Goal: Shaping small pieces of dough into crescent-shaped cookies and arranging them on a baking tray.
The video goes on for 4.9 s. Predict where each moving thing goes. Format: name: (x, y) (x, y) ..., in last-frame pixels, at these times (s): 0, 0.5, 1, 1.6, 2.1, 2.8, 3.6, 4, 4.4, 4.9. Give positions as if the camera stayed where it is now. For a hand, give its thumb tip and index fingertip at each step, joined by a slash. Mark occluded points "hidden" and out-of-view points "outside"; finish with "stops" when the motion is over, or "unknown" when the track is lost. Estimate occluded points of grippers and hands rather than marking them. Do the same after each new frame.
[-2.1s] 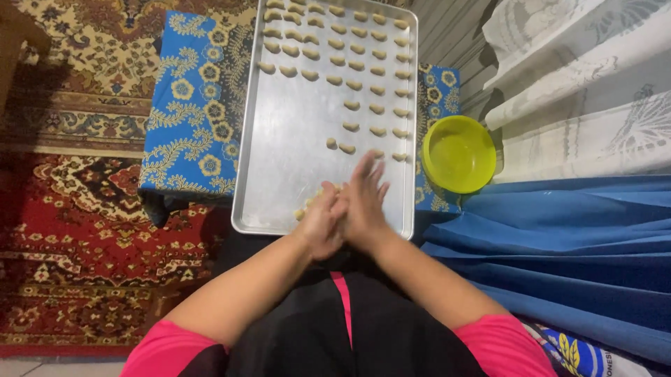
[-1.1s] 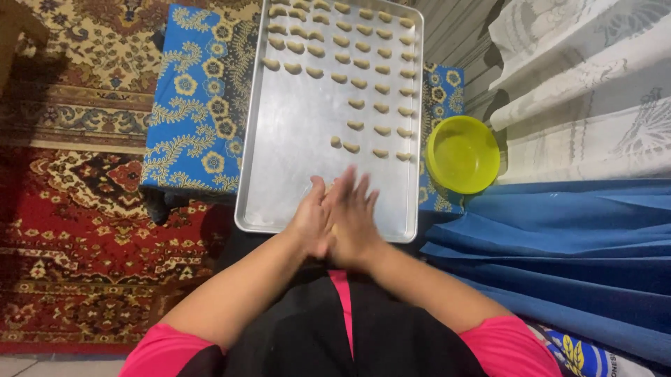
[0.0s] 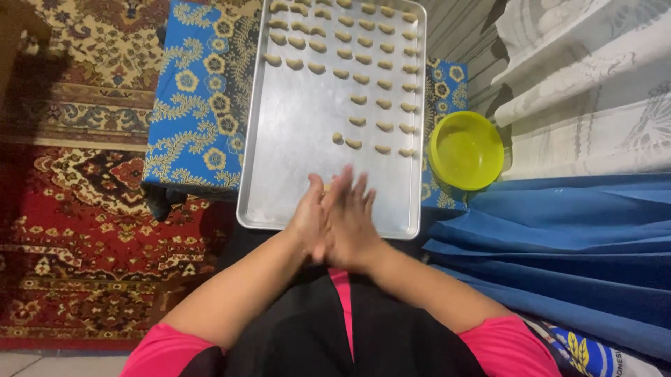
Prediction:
small pale dough piece: hidden hidden hidden hidden hidden hidden (335, 205) (336, 207) (329, 209) (330, 176)
left hand: (307, 165)/(343, 166) (319, 171)/(368, 179) (322, 258)/(328, 186) (319, 165)/(363, 185) (298, 168)/(339, 166) (303, 162)/(351, 156) (286, 174)/(341, 178) (301, 169)/(322, 178) (312, 174)/(327, 184) (306, 158)/(323, 173)
right hand: (309, 267)/(343, 179) (322, 193)/(370, 144) (320, 202)/(351, 159) (326, 209)/(366, 144) (307, 272)/(333, 179) (305, 238)/(339, 168) (332, 223)/(342, 190) (333, 217)/(335, 200) (323, 222)/(325, 204) (329, 188)/(334, 182)

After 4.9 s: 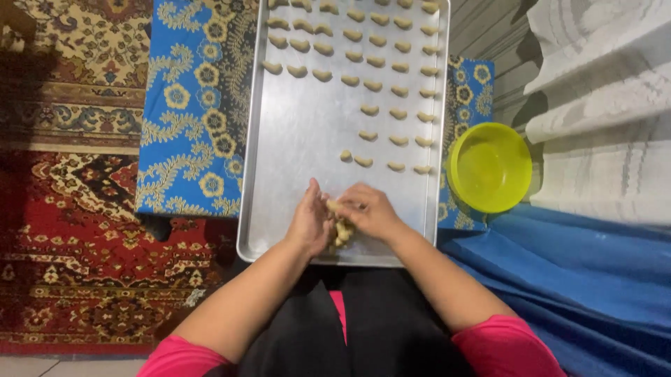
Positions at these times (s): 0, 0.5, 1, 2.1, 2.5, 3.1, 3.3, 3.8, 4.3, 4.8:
small pale dough piece: (334, 206) (351, 107) stops
small pale dough piece: (346, 155) (346, 155) (346, 155) (345, 161) (327, 219) hidden hidden hidden hidden hidden
left hand: (310, 180)/(328, 193) (307, 182)/(320, 184) (310, 186)/(323, 186) (308, 180)/(318, 181) (311, 184)/(336, 184) (322, 188)/(363, 197) (320, 266)/(338, 189) (349, 207)/(368, 199) (333, 212)/(361, 207) (307, 192)/(372, 194)
right hand: (335, 211)/(340, 205) (350, 118)/(355, 111) (349, 117)/(353, 111) (342, 168)/(345, 163) (327, 205)/(329, 198) (320, 238)/(349, 190) (300, 274)/(335, 203) (328, 218)/(370, 178) (310, 305)/(335, 220) (328, 250)/(368, 189)

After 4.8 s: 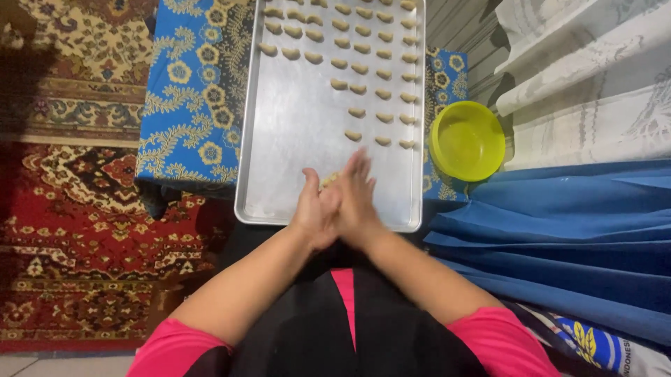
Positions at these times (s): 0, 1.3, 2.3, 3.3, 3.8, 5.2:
small pale dough piece: hidden hidden hidden (327, 202) (333, 206) (324, 182)
left hand: (300, 148)/(360, 156) (304, 168)/(351, 172) (295, 167)/(343, 154) (288, 170)/(336, 176) (319, 164)/(329, 166) (317, 176)/(308, 162)
right hand: (321, 216)/(356, 156) (304, 271)/(327, 178) (308, 246)/(338, 164) (318, 222)/(323, 188) (330, 211)/(332, 203) (327, 197)/(330, 190)

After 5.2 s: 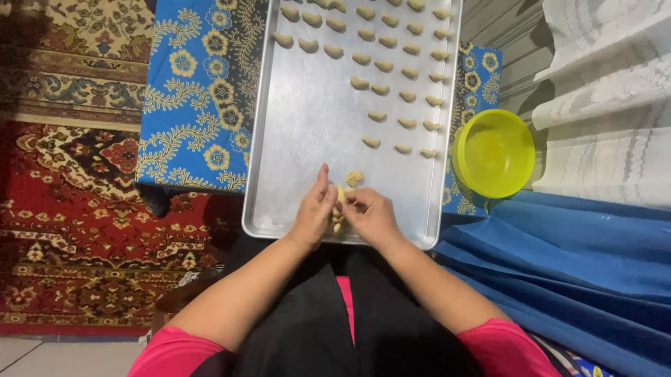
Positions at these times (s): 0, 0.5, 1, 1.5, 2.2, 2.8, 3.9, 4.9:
small pale dough piece: (341, 195) (339, 145) (337, 144) (347, 121) (352, 109) stops
left hand: (334, 188)/(324, 168) (325, 160)/(314, 148) (328, 154)/(330, 147) (328, 159)/(318, 136) (325, 172)/(319, 152) (328, 172)/(323, 160) (326, 174)/(377, 184) (348, 176)/(372, 182)
right hand: (342, 207)/(346, 200) (343, 159)/(344, 146) (335, 156)/(336, 148) (347, 135)/(350, 130) (350, 123)/(353, 114) (359, 170)/(351, 163) (337, 206)/(377, 155) (338, 208)/(371, 161)

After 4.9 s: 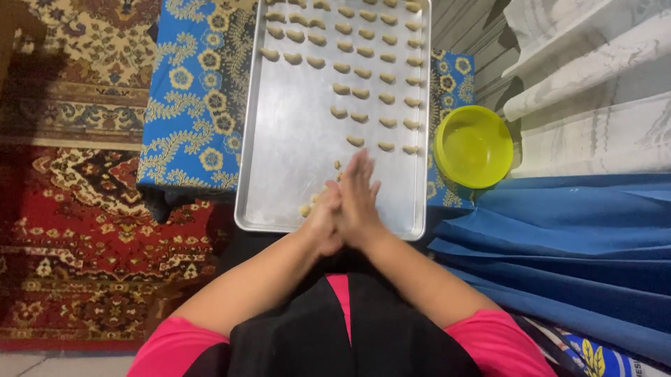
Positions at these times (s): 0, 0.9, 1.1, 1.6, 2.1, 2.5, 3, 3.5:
left hand: (336, 170)/(361, 178) (328, 178)/(352, 172) (325, 173)/(356, 187) (317, 258)/(327, 178) (313, 172)/(334, 189) (313, 168)/(345, 172) (315, 178)/(349, 188) (318, 170)/(366, 180)
right hand: (329, 202)/(357, 154) (303, 258)/(333, 174) (322, 187)/(359, 148) (317, 230)/(341, 162) (312, 261)/(324, 180) (311, 255)/(335, 178) (331, 183)/(363, 145) (319, 184)/(361, 142)

